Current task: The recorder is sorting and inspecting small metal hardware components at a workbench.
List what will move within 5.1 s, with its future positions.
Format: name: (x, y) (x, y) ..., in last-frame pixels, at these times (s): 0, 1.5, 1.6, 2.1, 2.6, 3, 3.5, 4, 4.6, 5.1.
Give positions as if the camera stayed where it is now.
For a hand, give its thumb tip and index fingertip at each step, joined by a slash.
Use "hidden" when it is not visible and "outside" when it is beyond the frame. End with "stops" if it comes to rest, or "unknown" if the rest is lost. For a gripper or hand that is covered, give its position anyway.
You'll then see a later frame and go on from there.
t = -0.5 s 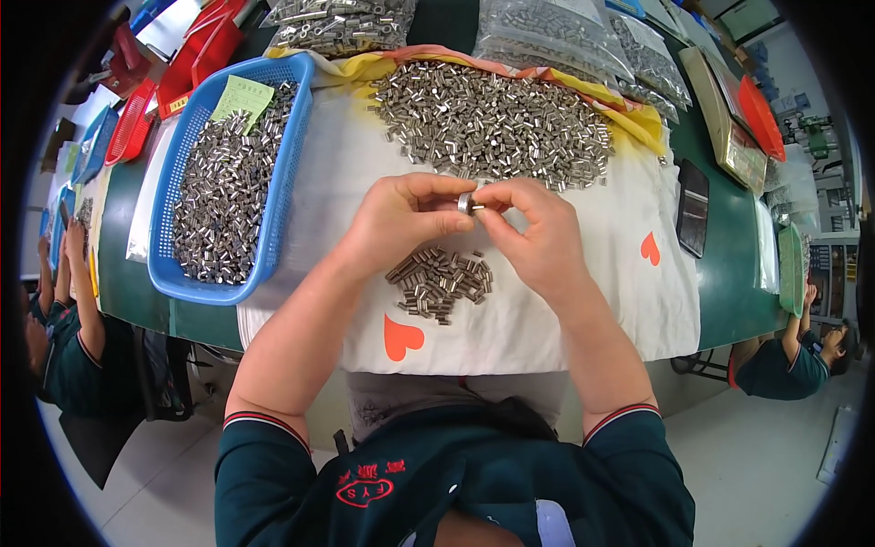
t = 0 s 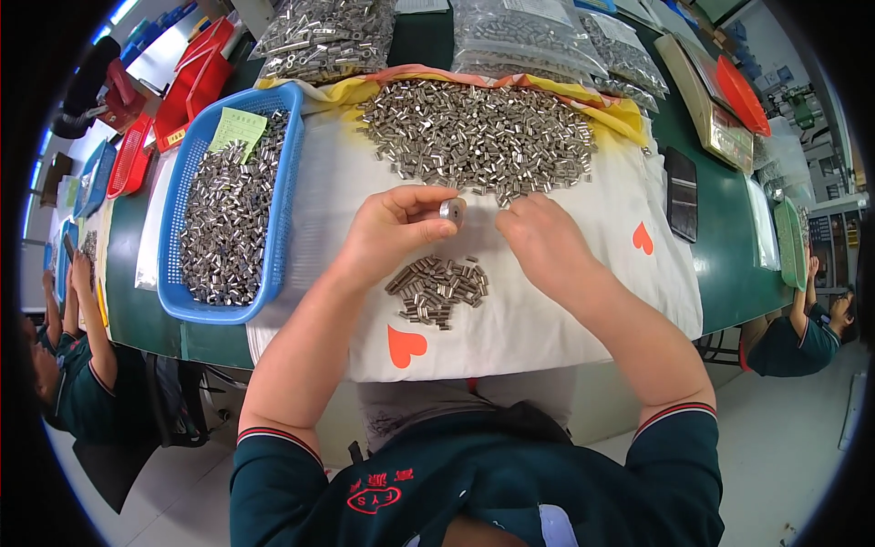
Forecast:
round metal ring gauge: (453, 211) (463, 229) (463, 231) (464, 229) (473, 279) (459, 221) (460, 221) (462, 235) (466, 234) (460, 218)
small metal sleeve: hidden hidden hidden hidden hidden (472, 197) (467, 224) (470, 235) hidden hidden
left hand: (452, 226)/(456, 194) (462, 245)/(466, 215) (462, 247)/(466, 217) (466, 247)/(471, 219) (465, 296)/(476, 264) (459, 238)/(464, 209) (458, 236)/(463, 207) (464, 251)/(470, 221) (464, 256)/(469, 228) (457, 235)/(461, 207)
right hand: (519, 235)/(515, 236) (481, 235)/(478, 227) (481, 237)/(477, 230) (480, 236)/(480, 230) (501, 198)/(503, 191) (486, 199)/(484, 192) (479, 231)/(476, 221) (482, 237)/(479, 229) (474, 201)/(473, 197) (475, 227)/(474, 221)

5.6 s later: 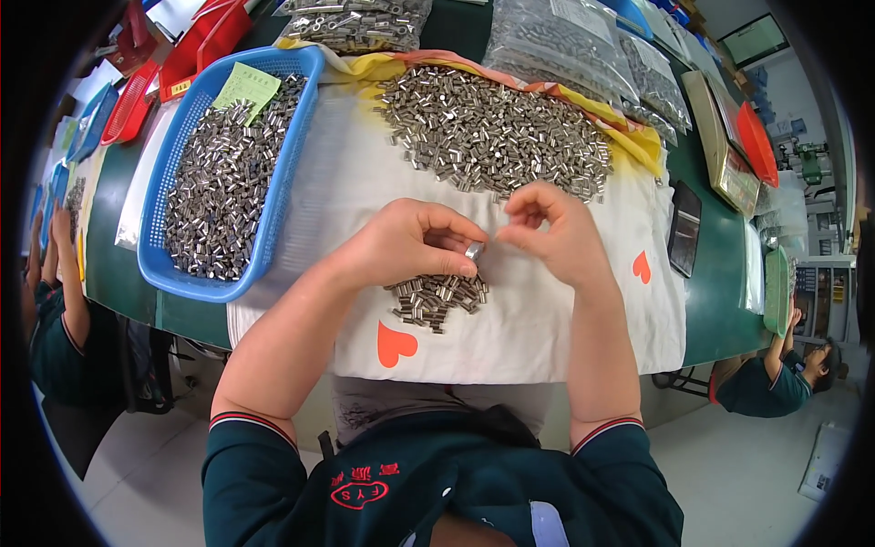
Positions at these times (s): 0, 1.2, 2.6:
round metal ring gauge: (474, 252) (467, 218) (469, 222)
left hand: (469, 266)/(480, 237) (467, 235)/(470, 208) (467, 237)/(471, 209)
right hand: (503, 225)/(511, 212) (486, 231)/(490, 222) (483, 232)/(486, 219)

